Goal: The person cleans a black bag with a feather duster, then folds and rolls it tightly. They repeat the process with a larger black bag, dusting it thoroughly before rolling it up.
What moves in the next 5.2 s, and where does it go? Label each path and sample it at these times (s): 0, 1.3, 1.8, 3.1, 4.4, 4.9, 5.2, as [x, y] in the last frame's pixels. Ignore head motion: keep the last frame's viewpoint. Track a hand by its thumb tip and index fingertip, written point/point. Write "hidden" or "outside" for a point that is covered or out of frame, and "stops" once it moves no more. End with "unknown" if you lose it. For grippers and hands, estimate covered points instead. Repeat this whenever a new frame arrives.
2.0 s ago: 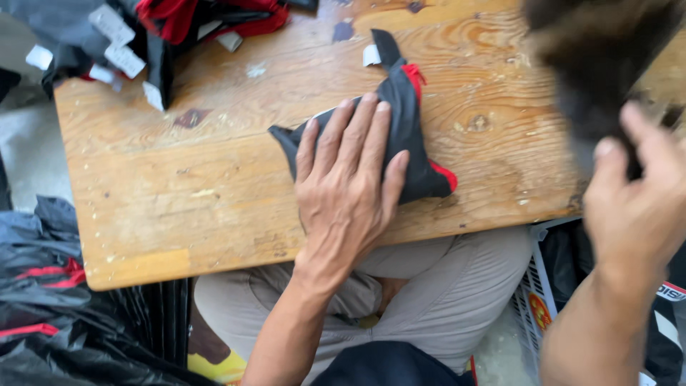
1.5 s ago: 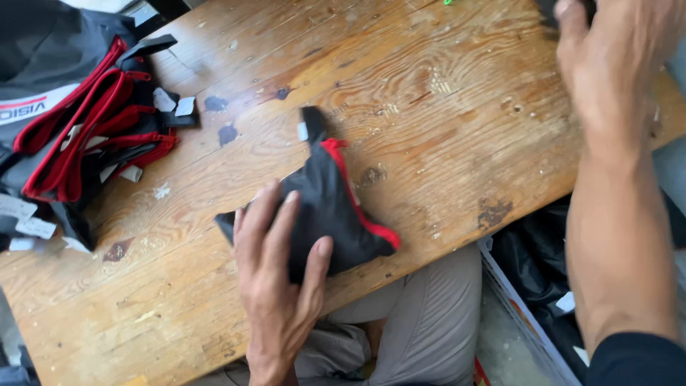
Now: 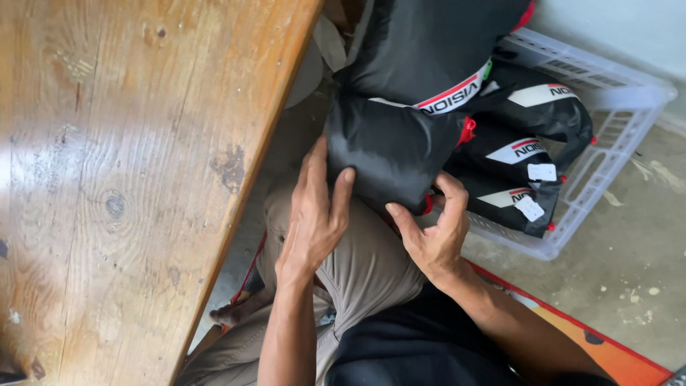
small black pouch with red zipper: [391, 150] [394, 146] [395, 143] [383, 143] [393, 137] [397, 128] [398, 124]
left hand: [352, 176]/[331, 141] [348, 165]/[333, 124] [359, 163]/[345, 126] [370, 186]/[343, 131] [344, 165]/[291, 120] [328, 175]/[292, 143] [319, 183]/[299, 155]
right hand: [392, 210]/[439, 179] [409, 203]/[457, 157] [408, 197]/[431, 175] [409, 124]/[475, 77] [420, 205]/[440, 199] [431, 208]/[443, 181] [415, 204]/[437, 168]

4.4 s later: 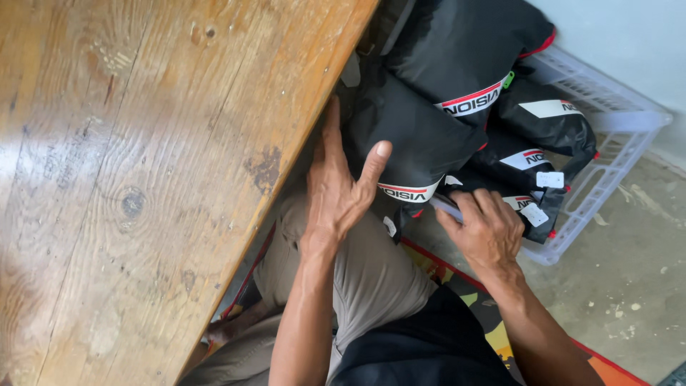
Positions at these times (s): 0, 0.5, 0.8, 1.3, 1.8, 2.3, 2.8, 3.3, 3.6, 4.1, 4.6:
left hand: [385, 150]/[331, 105] [366, 160]/[333, 125] [359, 165]/[342, 136] [365, 167]/[352, 139] [197, 359]/[186, 343] outside unknown
right hand: [439, 207]/[458, 202] [454, 207]/[466, 182] [440, 201]/[463, 168] [437, 198]/[468, 168] [429, 220]/[456, 196] outside/[79, 374] unknown

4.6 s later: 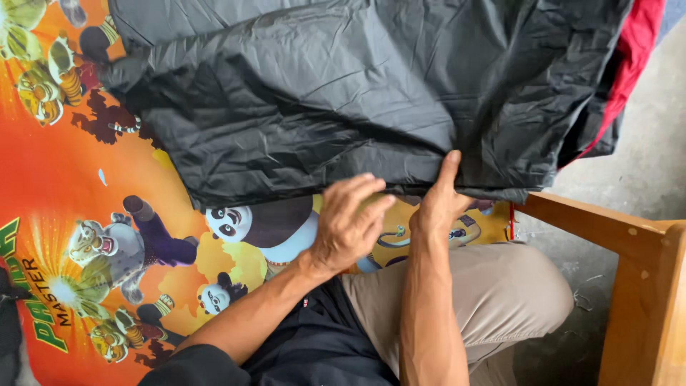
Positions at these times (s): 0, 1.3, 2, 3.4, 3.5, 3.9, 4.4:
large black bag with red trim: [364, 102] [349, 143] [380, 144] outside outside outside outside
right hand: [452, 157]/[475, 170] [439, 187]/[433, 177] [460, 214]/[445, 191] unknown

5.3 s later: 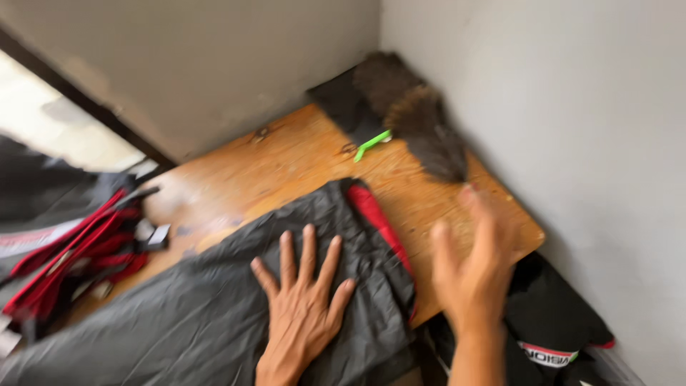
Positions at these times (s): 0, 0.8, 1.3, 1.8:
brown feather duster with green floral handle: [420, 120] [281, 296] [308, 269] [339, 261]
left hand: [351, 290]/[339, 244] [250, 325]/[231, 288] [247, 331]/[234, 295] [259, 327]/[249, 286]
right hand: [444, 231]/[468, 200] outside/[308, 349] [382, 347]/[368, 305] [435, 331]/[406, 287]

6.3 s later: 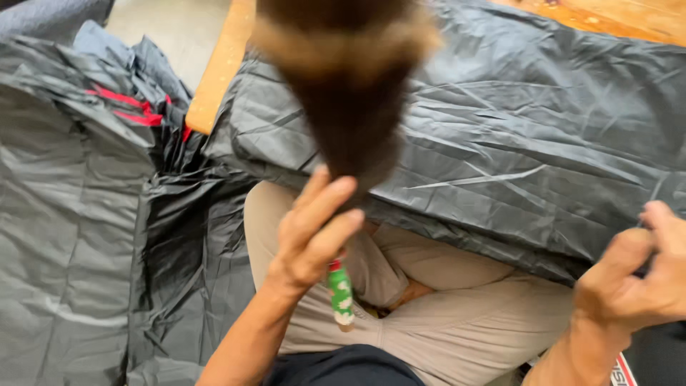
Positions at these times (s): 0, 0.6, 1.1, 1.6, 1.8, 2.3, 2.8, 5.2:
brown feather duster with green floral handle: [345, 75] [345, 80] outside [411, 39] [519, 86] [560, 112] outside outside
large black bag with red trim: [525, 139] [558, 164] [510, 119] [503, 139] [469, 117] stops
left hand: [344, 237]/[354, 221] [352, 219]/[350, 235] outside [553, 155]/[509, 164] [604, 248]/[591, 223] [550, 166]/[543, 97] [539, 177]/[534, 100] [545, 192]/[567, 134]
right hand: [633, 239]/[649, 207] [655, 322]/[620, 271] outside [546, 154]/[573, 113] [601, 226]/[615, 163] [528, 249]/[565, 202] outside outside

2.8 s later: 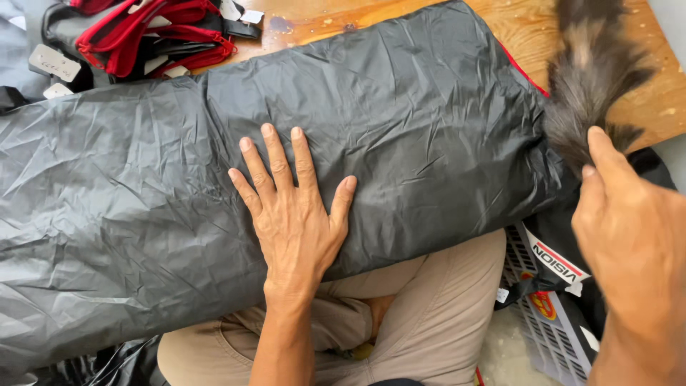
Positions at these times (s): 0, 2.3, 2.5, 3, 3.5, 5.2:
brown feather duster with green floral handle: [590, 70] [344, 119] [344, 119] [381, 124] [466, 81] outside
left hand: [354, 185]/[297, 136] [364, 197]/[338, 148] [354, 194]/[337, 146] [354, 192]/[339, 145] [352, 192]/[338, 148] [34, 378]/[3, 352]
right hand: [588, 183]/[590, 142] [481, 231]/[521, 190] [400, 199]/[418, 137] [450, 244]/[448, 196] [538, 187]/[532, 143] [391, 183]/[402, 147]

